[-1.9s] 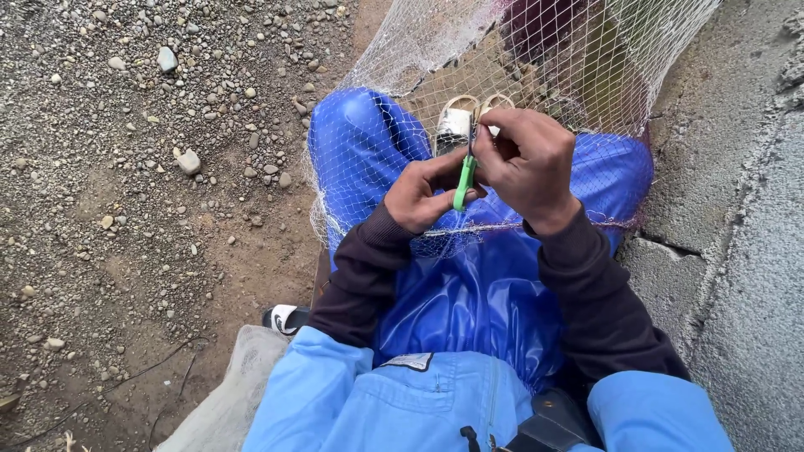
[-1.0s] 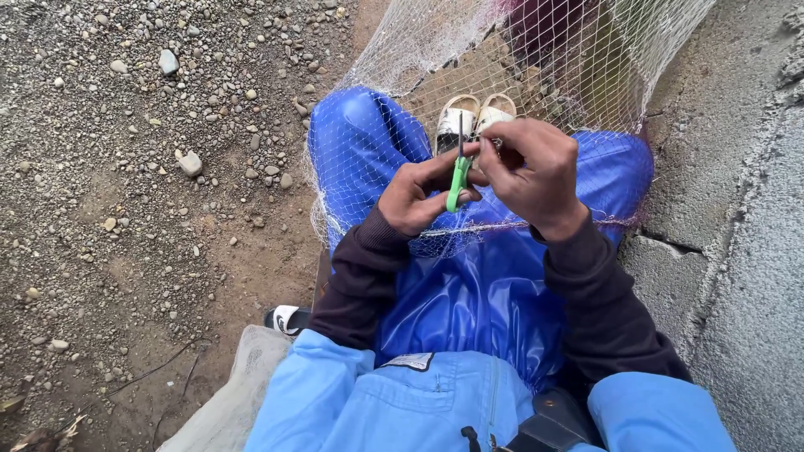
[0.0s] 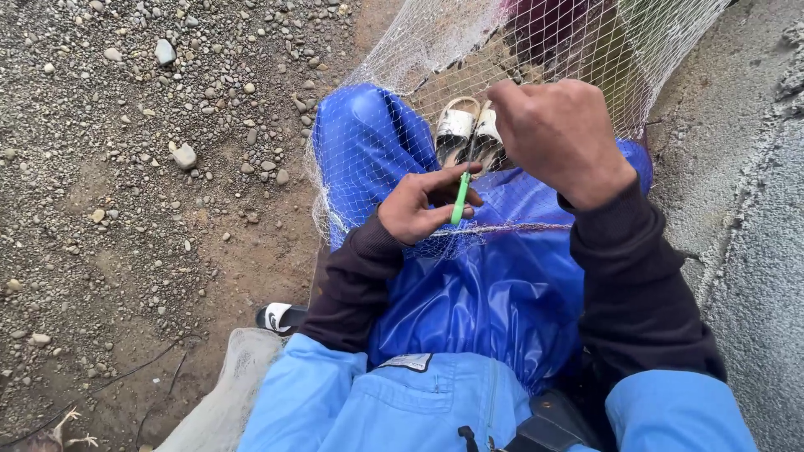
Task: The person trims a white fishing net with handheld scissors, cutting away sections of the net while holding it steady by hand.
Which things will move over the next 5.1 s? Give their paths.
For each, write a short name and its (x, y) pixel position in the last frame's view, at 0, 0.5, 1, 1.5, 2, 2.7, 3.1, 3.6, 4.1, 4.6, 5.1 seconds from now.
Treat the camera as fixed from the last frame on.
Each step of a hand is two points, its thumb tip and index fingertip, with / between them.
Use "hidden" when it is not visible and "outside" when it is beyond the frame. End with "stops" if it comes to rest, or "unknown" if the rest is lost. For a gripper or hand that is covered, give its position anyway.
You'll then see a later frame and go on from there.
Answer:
green-handled scissors: (465, 180) (480, 180) (485, 177) (490, 174) (491, 178) (455, 189) (457, 189) (460, 197) (499, 194) (501, 184) (502, 179)
white fishing net: (502, 93) (495, 92) (492, 91) (498, 92) (502, 94) (513, 100) (513, 100) (498, 97) (505, 103) (514, 105) (513, 105)
left hand: (470, 216)/(481, 164) (483, 211)/(503, 165) (484, 206)/(509, 162) (490, 206)/(512, 162) (490, 208)/(510, 170) (456, 223)/(479, 176) (461, 223)/(482, 177) (464, 233)/(481, 186) (498, 230)/(518, 181) (505, 217)/(524, 164) (506, 207)/(523, 154)
right hand: (503, 93)/(514, 109) (499, 102)/(496, 106) (500, 111)/(497, 110) (504, 113)/(502, 113) (503, 113)/(500, 116) (693, 168)/(692, 200) (539, 155)/(536, 140) (508, 110)/(499, 123) (528, 126)/(530, 130) (528, 142)/(529, 144) (530, 147)/(529, 149)

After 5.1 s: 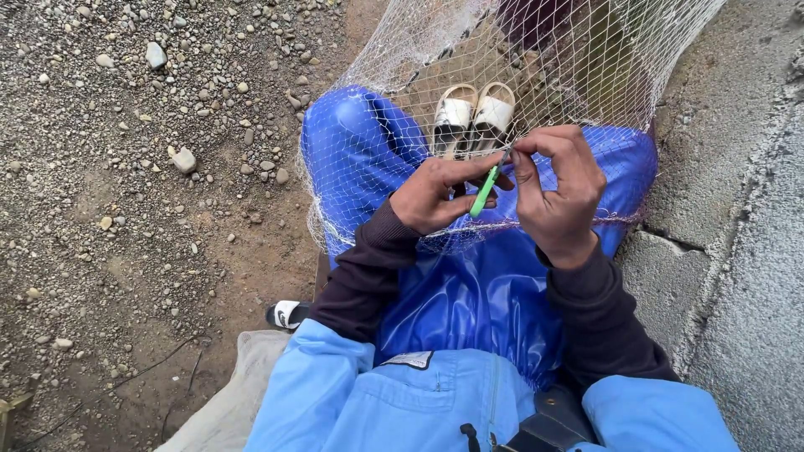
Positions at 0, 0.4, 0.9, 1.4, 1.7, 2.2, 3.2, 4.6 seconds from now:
green-handled scissors: (492, 176) (493, 176) (495, 179) (482, 196) (436, 185) (394, 173) (395, 153) (423, 172)
left hand: (499, 204)/(513, 150) (499, 206)/(513, 153) (495, 208)/(513, 160) (478, 227)/(504, 183) (439, 226)/(463, 174) (399, 219)/(416, 165) (409, 195)/(417, 141) (433, 209)/(444, 157)
right hand: (519, 142)/(517, 145) (515, 144)/(516, 146) (523, 145)/(523, 150) (750, 155)/(767, 157) (573, 143)/(567, 131) (449, 139)/(453, 110) (476, 141)/(481, 143) (459, 97)/(459, 88)

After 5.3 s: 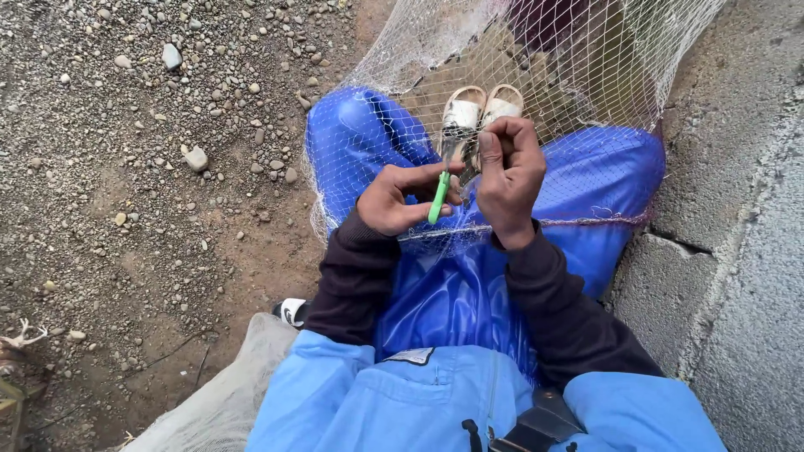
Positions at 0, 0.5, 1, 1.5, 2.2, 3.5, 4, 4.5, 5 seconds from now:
green-handled scissors: (443, 180) (436, 169) (452, 149) (463, 136) (463, 132) (461, 132) (461, 140) (458, 146) (461, 128)
left hand: (453, 213)/(461, 167) (444, 206)/(449, 152) (456, 186)/(466, 133) (470, 174)/(474, 119) (469, 171)/(475, 115) (465, 169)/(479, 121) (464, 177)/(479, 133) (460, 184)/(476, 136) (462, 163)/(478, 117)
right hand: (489, 128)/(485, 133) (480, 121)/(482, 118) (482, 79)/(478, 78) (497, 86)/(498, 76) (501, 90)/(501, 76) (506, 90)/(507, 79) (505, 91)/(504, 85) (505, 95)/(505, 88) (508, 90)/(508, 80)

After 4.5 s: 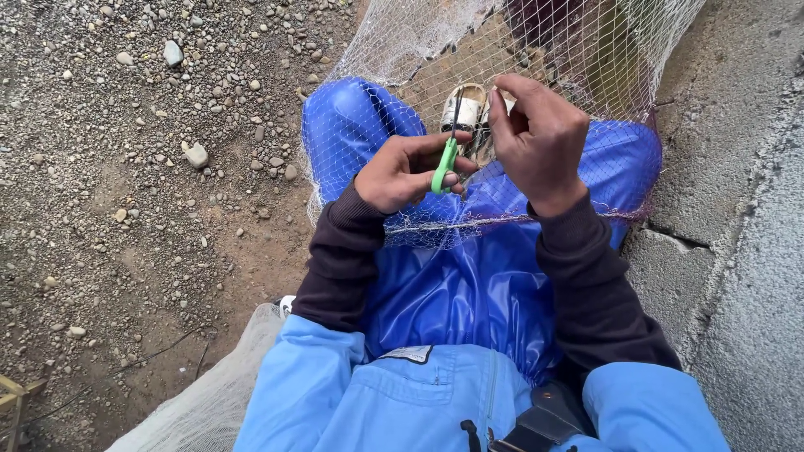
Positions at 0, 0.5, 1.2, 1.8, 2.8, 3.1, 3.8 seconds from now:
green-handled scissors: (451, 143) (454, 125) (456, 122) (422, 137) (437, 97) stops
left hand: (453, 181)/(469, 133) (455, 161)/(471, 113) (458, 157)/(475, 113) (405, 168)/(425, 117) (399, 113)/(392, 125) (392, 113)/(391, 122) (396, 110)/(392, 115)

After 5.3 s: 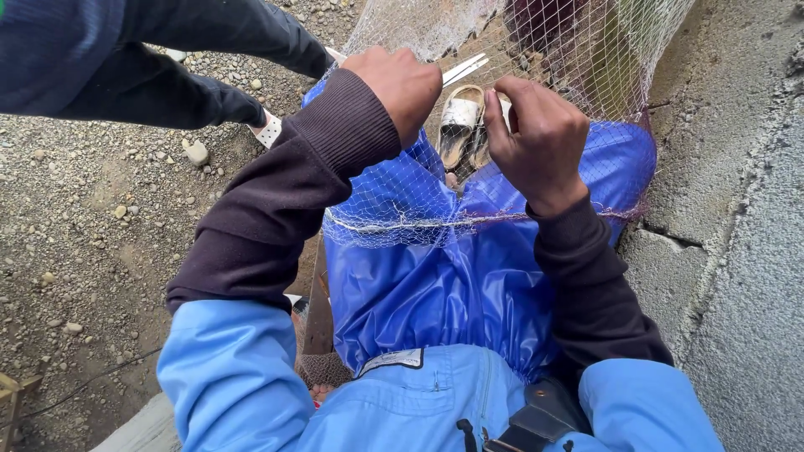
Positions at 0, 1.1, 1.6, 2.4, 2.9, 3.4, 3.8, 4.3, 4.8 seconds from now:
green-handled scissors: (447, 75) (408, 140) (435, 119) (425, 125) (435, 119) (435, 121) (441, 127) (437, 138) (435, 142)
white fishing net: (496, 83) (498, 85) (500, 95) (505, 92) stops
left hand: (397, 106)/(403, 105) (394, 177)/(420, 149) (453, 158)/(451, 99) (401, 157)/(426, 103) (391, 135)/(438, 113) (398, 137)/(446, 115) (413, 150)/(448, 124) (418, 172)/(452, 138) (418, 166)/(447, 130)
right hand: (494, 88)/(496, 90) (505, 90)/(506, 86) (498, 141)/(500, 138) (507, 123)/(510, 110) (484, 135)/(484, 123) (488, 128)/(488, 112) (485, 113)/(488, 104) (475, 111)/(476, 109) (479, 120)/(479, 117)

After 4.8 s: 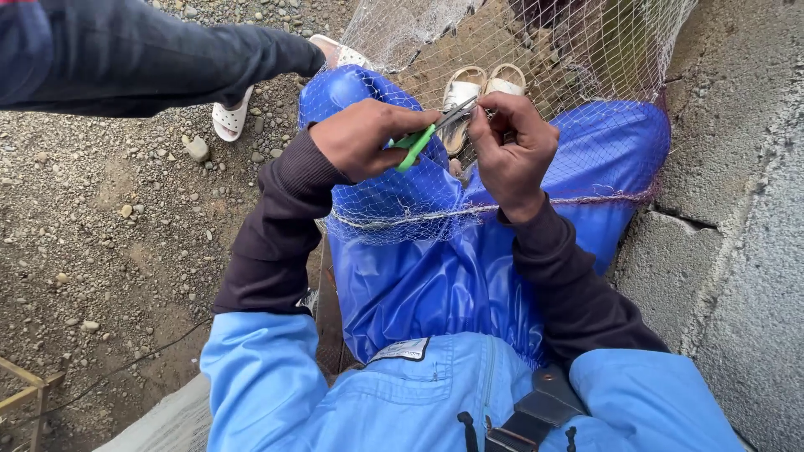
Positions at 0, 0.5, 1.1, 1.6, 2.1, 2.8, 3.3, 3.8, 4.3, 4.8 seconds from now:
green-handled scissors: (431, 129) (441, 124) (421, 116) (428, 108) (429, 109) (434, 127) (463, 132) (467, 126) (448, 120) (446, 118)
left hand: (414, 155)/(443, 117) (423, 152)/(454, 114) (396, 139)/(425, 95) (413, 117)/(413, 114) (409, 119)/(413, 118) (412, 155)/(438, 114) (470, 171)/(480, 130) (470, 167)/(483, 123) (431, 156)/(451, 108) (420, 151)/(450, 107)
right hand: (475, 105)/(475, 102) (477, 104)/(479, 101) (498, 99)/(504, 92) (490, 103)/(495, 98) stops

